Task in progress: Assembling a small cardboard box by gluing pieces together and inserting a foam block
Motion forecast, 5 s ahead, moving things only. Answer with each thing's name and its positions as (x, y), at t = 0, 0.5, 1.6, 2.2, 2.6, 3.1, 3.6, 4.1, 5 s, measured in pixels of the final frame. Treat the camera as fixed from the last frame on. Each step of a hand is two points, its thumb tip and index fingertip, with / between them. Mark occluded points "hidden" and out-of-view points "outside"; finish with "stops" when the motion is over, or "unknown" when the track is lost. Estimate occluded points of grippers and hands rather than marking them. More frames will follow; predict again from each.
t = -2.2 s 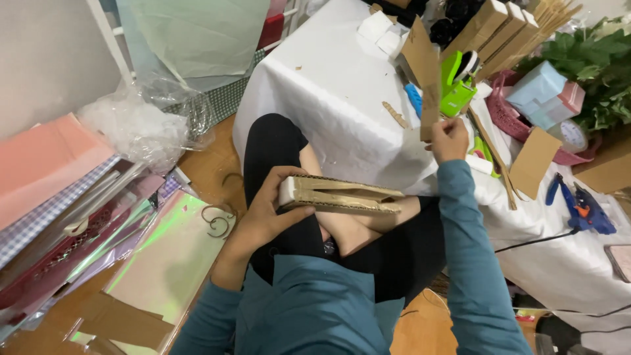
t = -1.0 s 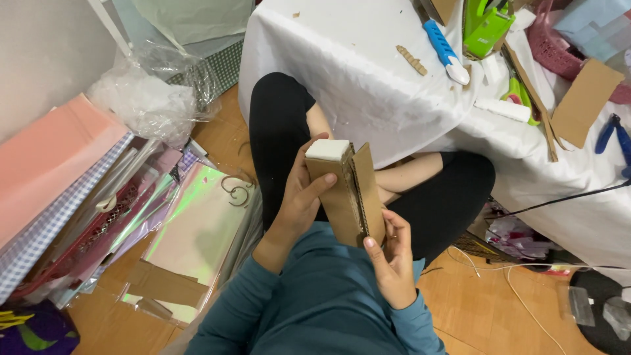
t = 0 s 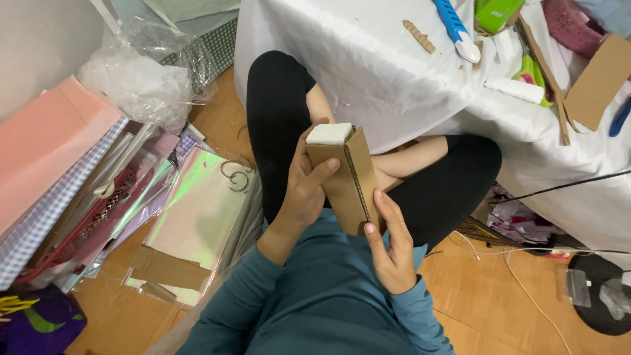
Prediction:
cardboard box with foam block: (340, 180) (369, 194) (410, 227) (405, 212) (355, 187) (362, 175) (379, 198) (341, 181) (331, 192)
cardboard side panel: (364, 178) (400, 199) (440, 236) (427, 227) (378, 181) (387, 163) (407, 195) (367, 165) (355, 178)
left hand: (336, 161)/(325, 122) (378, 203)/(365, 151) (413, 256)/(416, 206) (426, 213)/(418, 167) (349, 129)/(340, 126) (352, 152)/(383, 147) (370, 169)/(396, 171) (305, 171)/(369, 163) (292, 202)/(356, 164)
right hand: (370, 224)/(377, 193) (379, 223)/(412, 174) (477, 208)/(382, 185) (481, 159)/(399, 150) (392, 242)/(406, 190) (406, 223)/(402, 197) (456, 182)/(416, 152) (372, 275)/(404, 199) (344, 255)/(393, 222)

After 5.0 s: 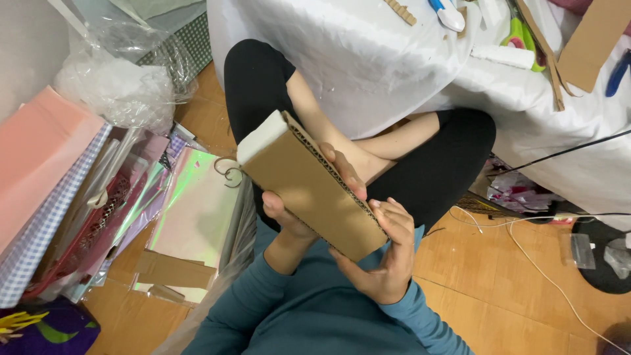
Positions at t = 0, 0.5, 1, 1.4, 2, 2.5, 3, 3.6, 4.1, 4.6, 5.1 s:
cardboard box with foam block: (311, 187) (359, 167) (339, 165) (343, 159) (345, 155) (339, 158) (331, 164) (289, 138) (289, 141) (281, 142) (276, 143)
cardboard side panel: (334, 171) (367, 158) (355, 153) (360, 149) (361, 145) (361, 150) (356, 144) (295, 125) (294, 127) (285, 126) (281, 128)
green-handled scissors: (521, 37) (521, 37) (521, 37) (521, 37) (521, 37) (521, 37) (521, 37) (521, 37) (521, 37) (515, 41) (523, 56)
small white foam strip: (504, 56) (504, 56) (504, 56) (504, 56) (504, 56) (504, 56) (504, 56) (504, 60) (479, 52) (448, 60) (448, 60)
long thin cardboard offcuts: (543, 47) (543, 47) (543, 47) (543, 47) (543, 47) (543, 47) (543, 47) (543, 47) (543, 47) (543, 47) (530, 56)
left hand: (268, 203)/(332, 157) (366, 188)/(351, 131) (334, 176)/(351, 138) (379, 203)/(371, 142) (387, 196)/(379, 151) (370, 210)/(380, 168) (331, 225)/(362, 136) (284, 138)/(308, 122) (296, 138)/(316, 125) (290, 145)/(310, 125) (294, 145)/(307, 122)
right hand: (333, 249)/(378, 212) (377, 208)/(402, 206) (384, 258)/(403, 184) (375, 224)/(403, 173) (376, 218)/(401, 171) (417, 198)/(367, 181) (399, 192)/(342, 199) (495, 90)/(506, 66) (500, 58)/(500, 37) (521, 51)/(530, 52) (524, 64)/(551, 62)

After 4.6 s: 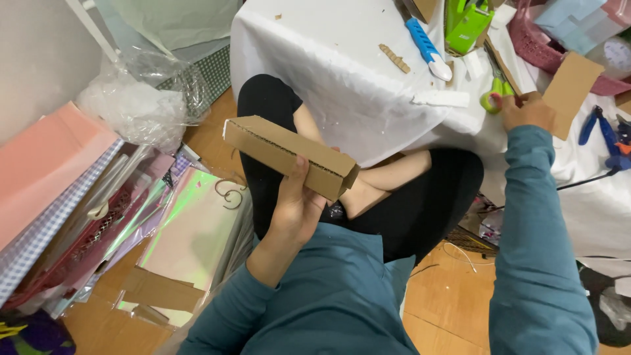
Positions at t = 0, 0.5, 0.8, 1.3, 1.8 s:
cardboard box with foam block: (290, 158) (285, 159) (276, 159) stops
cardboard side panel: (295, 144) (291, 146) (280, 145) (272, 144) (273, 145)
green-handled scissors: (497, 86) (505, 99) (500, 102) (551, 96) (356, 210)
long thin cardboard offcuts: (507, 73) (511, 99) (511, 121) (504, 112) (504, 112)
left hand: (298, 159)/(317, 145) (302, 160)/(314, 143) (292, 158)/(298, 141) (277, 154)/(292, 139) (274, 151)/(296, 138)
right hand: (507, 97)/(516, 99) (510, 109)/(535, 109) (509, 112)/(506, 124) (541, 122)/(544, 104) (359, 244)/(358, 195)

